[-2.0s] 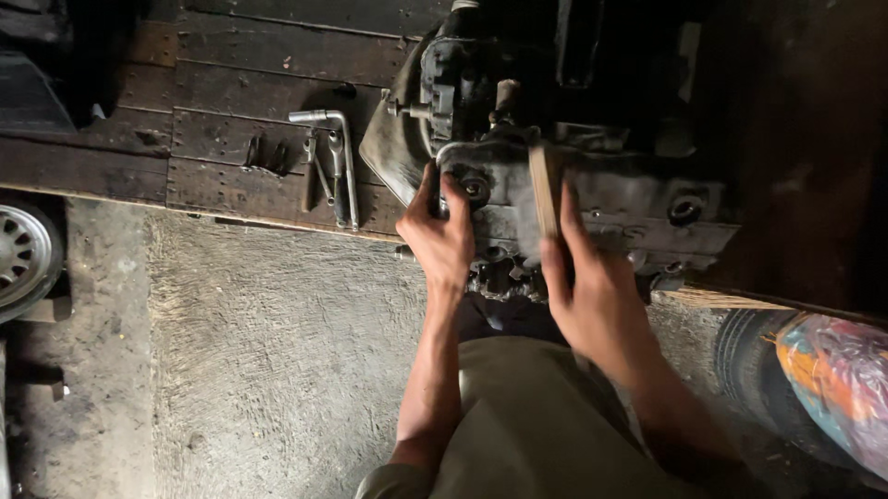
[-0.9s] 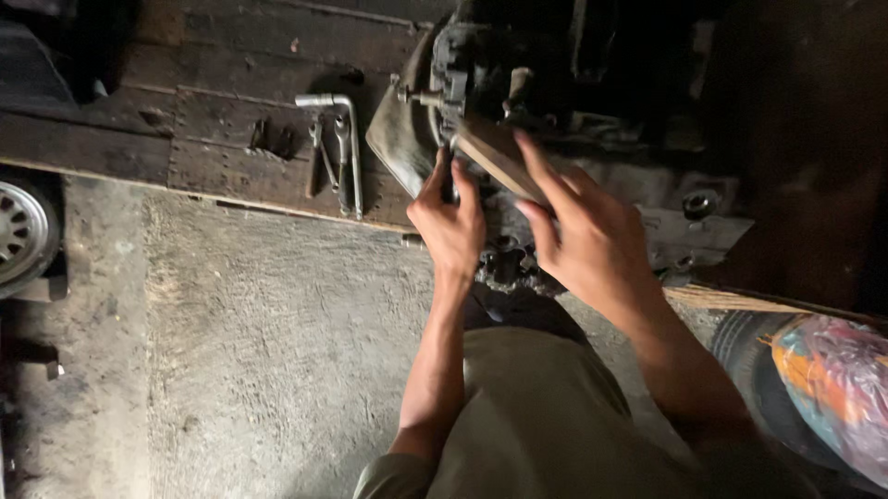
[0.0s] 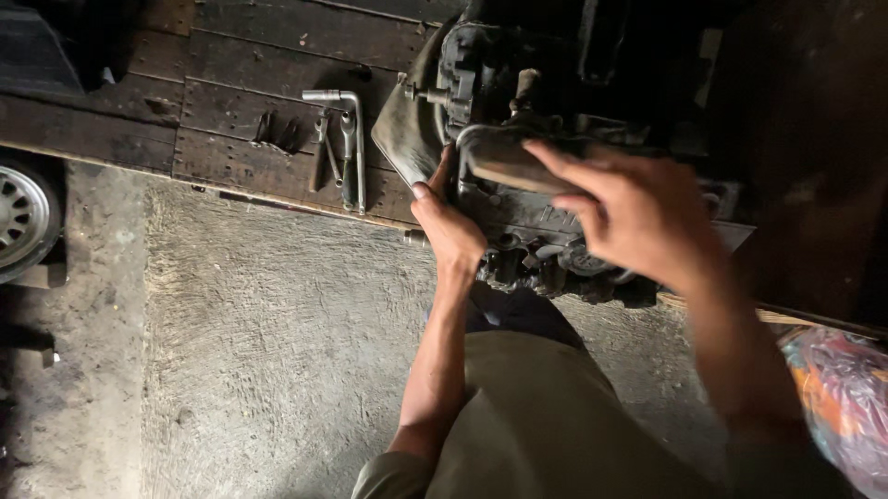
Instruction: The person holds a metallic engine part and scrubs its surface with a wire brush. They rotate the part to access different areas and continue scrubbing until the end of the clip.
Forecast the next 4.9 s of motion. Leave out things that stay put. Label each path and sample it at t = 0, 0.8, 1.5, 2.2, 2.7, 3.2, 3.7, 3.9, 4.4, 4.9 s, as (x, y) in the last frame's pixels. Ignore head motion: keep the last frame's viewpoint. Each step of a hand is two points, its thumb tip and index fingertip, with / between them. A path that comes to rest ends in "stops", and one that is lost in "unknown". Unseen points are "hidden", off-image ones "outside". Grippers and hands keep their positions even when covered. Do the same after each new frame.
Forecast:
wooden-handled wire brush: (552, 175) (609, 132) (607, 128) (577, 157) (593, 129) (574, 161) (590, 139) (579, 160) (605, 114) (656, 81)
right hand: (570, 198)/(545, 150) (630, 129)/(573, 132) (610, 137)/(557, 135) (608, 143)/(555, 146) (597, 138)/(551, 144) (613, 162)/(548, 156) (601, 144)/(549, 149) (608, 149)/(555, 157) (610, 122)/(558, 130) (657, 97)/(632, 46)

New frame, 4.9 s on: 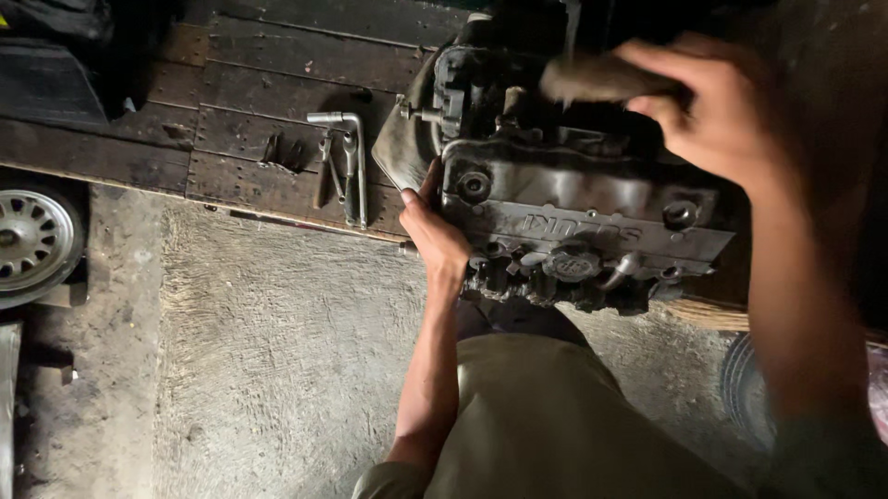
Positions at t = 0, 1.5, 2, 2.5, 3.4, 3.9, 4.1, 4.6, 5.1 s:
wooden-handled wire brush: (638, 86) (560, 211) (519, 160) (538, 168) (574, 222) (560, 183) (542, 170) (547, 201) (537, 168)
left hand: (404, 189)/(436, 155) (437, 183)/(445, 156) (445, 179)/(463, 202) (446, 177)/(461, 175) (446, 174)/(464, 200) (443, 180)/(463, 188) (445, 180)/(462, 197) (448, 177)/(463, 185) (449, 176)/(465, 187)
right hand: (641, 102)/(613, 53) (549, 214)/(569, 144) (516, 183)/(526, 113) (530, 202)/(541, 132) (561, 221)/(573, 156) (552, 201)/(571, 133) (533, 203)/(556, 135) (535, 204)/(546, 135) (535, 188)/(537, 124)

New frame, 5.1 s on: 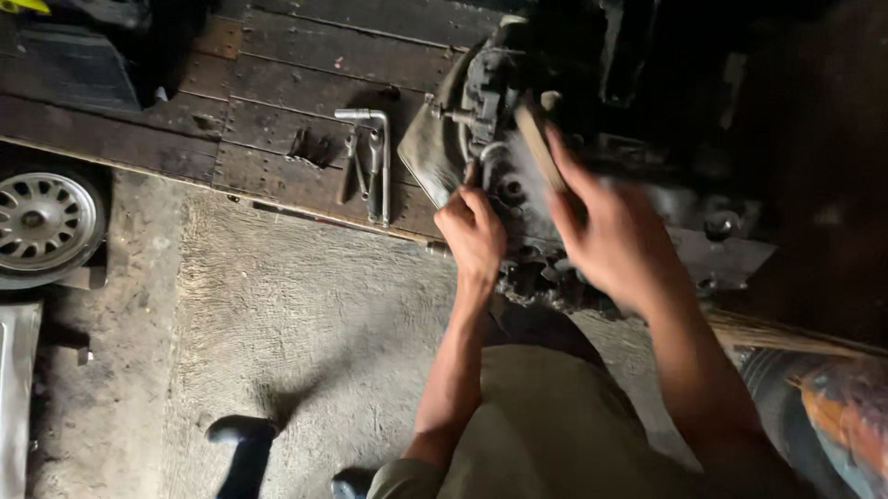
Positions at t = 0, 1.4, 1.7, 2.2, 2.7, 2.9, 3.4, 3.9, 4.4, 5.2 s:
wooden-handled wire brush: (552, 177) (705, 261) (756, 269) (688, 273) (642, 262) (627, 257) (687, 257) (694, 273) (594, 262) (640, 269)
left hand: (464, 181)/(479, 192) (445, 173)/(460, 206) (448, 172)/(461, 191) (431, 174)/(442, 171) (426, 177)/(438, 176) (423, 176)/(432, 175) (428, 185)/(433, 170) (441, 190)/(446, 179) (443, 199)/(449, 178) (408, 201)/(438, 174)
right hand: (549, 198)/(554, 133) (685, 259)/(721, 229) (740, 276)/(780, 256) (676, 264)/(695, 235) (639, 304)/(648, 250) (647, 304)/(654, 251) (675, 277)/(675, 256) (684, 293)/(687, 255) (596, 287)/(591, 244) (616, 297)/(626, 248)

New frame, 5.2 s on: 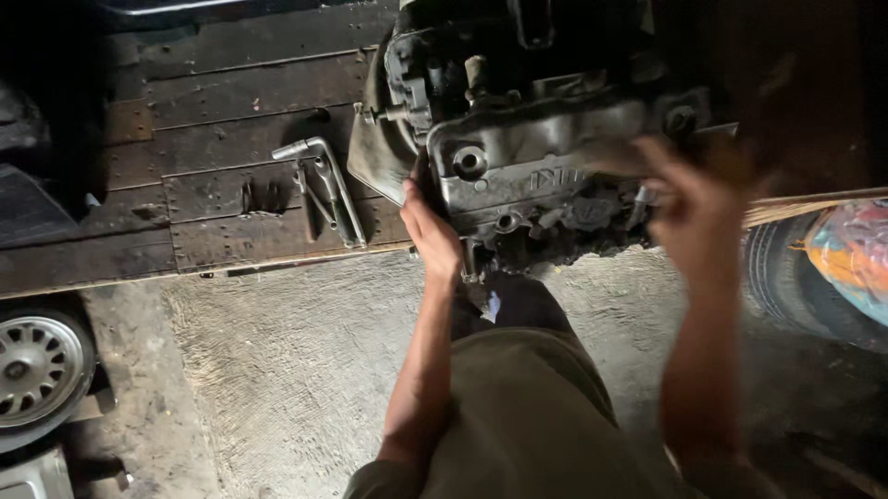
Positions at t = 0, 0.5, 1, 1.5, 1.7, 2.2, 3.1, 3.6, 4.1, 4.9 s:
wooden-handled wire brush: (655, 162) (591, 172) (550, 184) (564, 181) (653, 173) (577, 195) (713, 166) (666, 164) (612, 179) (607, 182)
left hand: (404, 184)/(424, 152) (435, 169)/(434, 144) (445, 169)/(444, 145) (443, 172)/(440, 146) (446, 174)/(443, 147) (446, 175)/(446, 149) (410, 169)/(409, 144) stops
right hand: (641, 202)/(633, 147) (591, 221)/(569, 169) (571, 214)/(550, 189) (600, 229)/(586, 178) (634, 206)/(616, 155) (594, 221)/(557, 188) (670, 183)/(677, 145) (629, 187)/(623, 134) (596, 192)/(568, 168) (597, 199)/(575, 167)

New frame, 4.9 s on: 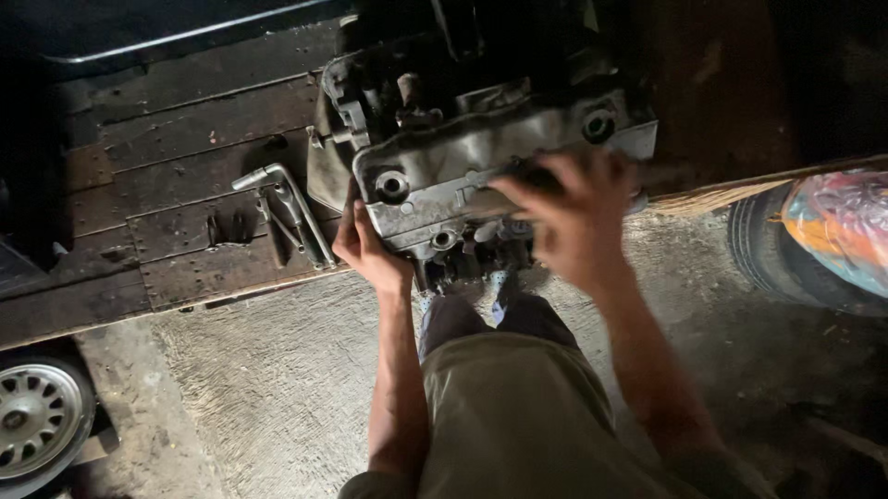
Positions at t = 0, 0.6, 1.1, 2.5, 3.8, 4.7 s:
wooden-handled wire brush: (548, 191) (580, 183) (655, 157) (542, 191) (493, 211) (564, 186)
left hand: (359, 202)/(351, 173) (361, 202)/(356, 174) (368, 201)/(360, 173) (382, 195)/(376, 169) (386, 198)/(384, 171) (373, 201)/(387, 179)
right hand: (543, 208)/(513, 180) (555, 215)/(539, 174) (605, 185)/(587, 140) (515, 224)/(481, 198) (473, 234)/(426, 226) (531, 216)/(501, 174)

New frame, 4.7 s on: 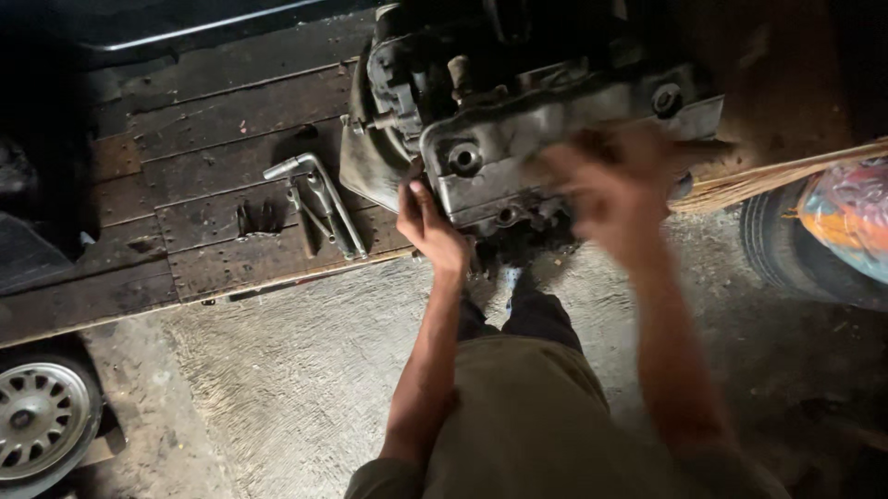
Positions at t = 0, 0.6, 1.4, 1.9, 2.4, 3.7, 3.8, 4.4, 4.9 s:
wooden-handled wire brush: (613, 162) (534, 188) (528, 194) (556, 174) (718, 194) (572, 239) (590, 223) (580, 203) (571, 244)
left hand: (412, 183)/(424, 161) (426, 180)/(436, 164) (426, 185)/(432, 158) (426, 179)/(434, 157) (499, 211)/(428, 149) (520, 219)/(436, 127) (521, 218)/(436, 126) (520, 221)/(434, 133) (516, 221)/(431, 132)
right hand: (575, 195)/(548, 152) (517, 205)/(487, 181) (524, 182)/(496, 166) (523, 183)/(495, 158) (701, 184)/(725, 153) (568, 223)/(603, 179) (580, 202)/(615, 160) (575, 197)/(615, 151) (567, 217)/(605, 170)

